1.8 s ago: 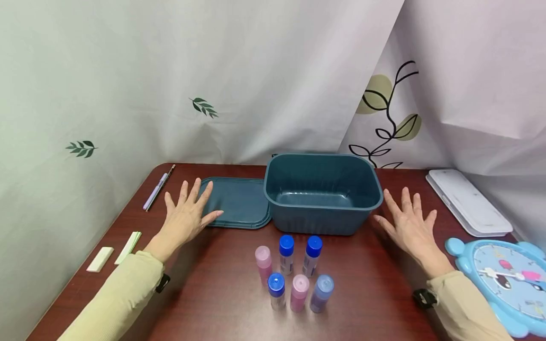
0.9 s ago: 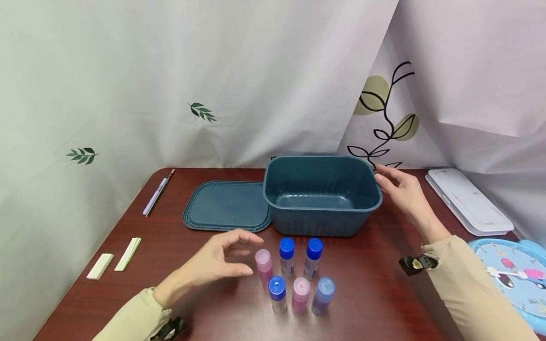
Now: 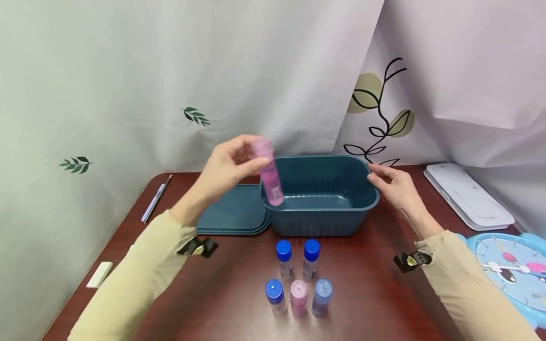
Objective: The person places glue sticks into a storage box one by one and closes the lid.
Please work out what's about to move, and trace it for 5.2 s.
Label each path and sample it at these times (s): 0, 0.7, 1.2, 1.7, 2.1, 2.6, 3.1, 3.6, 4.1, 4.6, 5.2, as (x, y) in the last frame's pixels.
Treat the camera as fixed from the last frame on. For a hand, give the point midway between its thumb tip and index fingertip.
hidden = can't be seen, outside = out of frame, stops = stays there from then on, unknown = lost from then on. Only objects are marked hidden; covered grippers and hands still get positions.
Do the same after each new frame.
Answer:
pink glue stick: (269, 173) (337, 181) (342, 186) (341, 184) (345, 180) stops
clear glue stick with blue cap: (276, 297) (276, 297) (276, 297) (276, 297) (276, 297) (278, 297) (263, 278) (290, 171) (338, 191) (349, 200) (351, 198)
left hand: (267, 156) (339, 171) (345, 177) (342, 171) (314, 191) (274, 288) (260, 265) (288, 151) (341, 182) (353, 197) (336, 188)

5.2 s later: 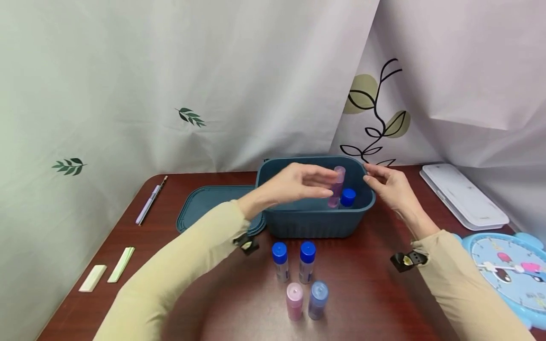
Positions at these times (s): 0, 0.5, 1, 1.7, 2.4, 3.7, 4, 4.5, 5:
clear glue stick with blue cap: (281, 262) (281, 262) (274, 242) (311, 173) (316, 187) stops
pink glue stick: (294, 300) (294, 300) (294, 300) (294, 300) (294, 300) (295, 302) (288, 299) (275, 184) (317, 191)
left hand: (331, 189) (282, 253) (276, 231) (312, 164) (319, 177) (293, 303) (288, 289) (270, 166) (321, 181)

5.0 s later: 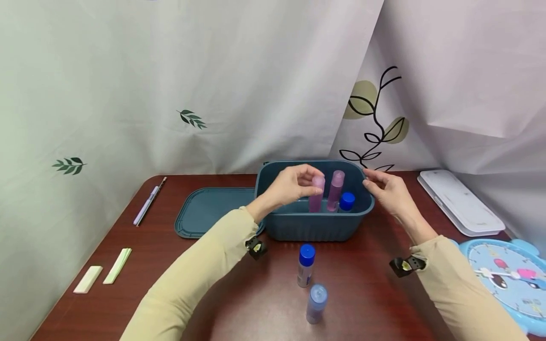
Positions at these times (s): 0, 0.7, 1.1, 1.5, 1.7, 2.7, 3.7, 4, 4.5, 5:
clear glue stick with blue cap: (305, 265) (305, 265) (305, 265) (306, 266) (306, 265) (290, 187) (292, 193) stops
left hand: (320, 184) (324, 200) (315, 197) (306, 254) (311, 265) (290, 172) (294, 181) (287, 174) (309, 272) (319, 305)

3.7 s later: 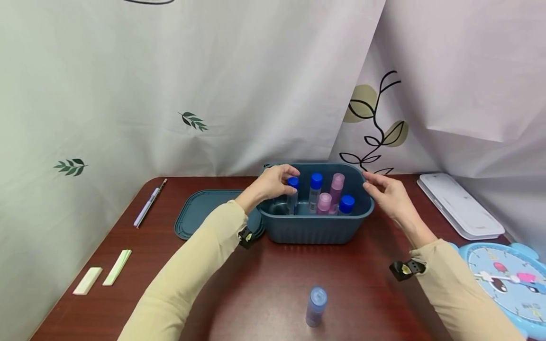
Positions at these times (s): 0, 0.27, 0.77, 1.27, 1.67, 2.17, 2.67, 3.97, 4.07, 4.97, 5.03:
light blue glue stick: (316, 307) (316, 307) (316, 307) (318, 307) (312, 278) (289, 183) (298, 201) (294, 204) stops
left hand: (295, 183) (288, 177) (309, 274) (319, 307) (313, 270) (289, 166) (298, 201) (279, 184) (259, 175) (173, 211) (173, 211)

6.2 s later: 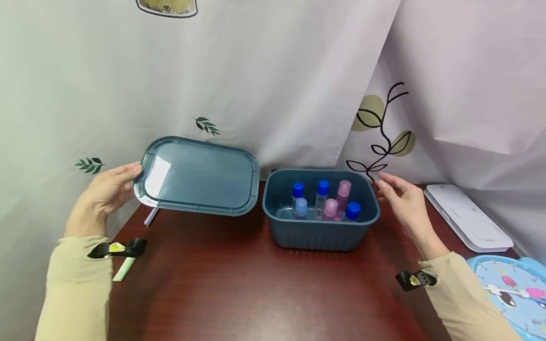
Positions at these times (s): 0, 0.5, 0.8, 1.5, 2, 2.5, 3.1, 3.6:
teal storage box lid: (232, 193) (246, 174) (281, 180) (311, 163) (320, 182) (322, 189) (321, 193) hidden
right hand: (377, 178) (328, 186) (339, 199) (373, 172) (377, 175) (373, 184) (371, 188) unknown

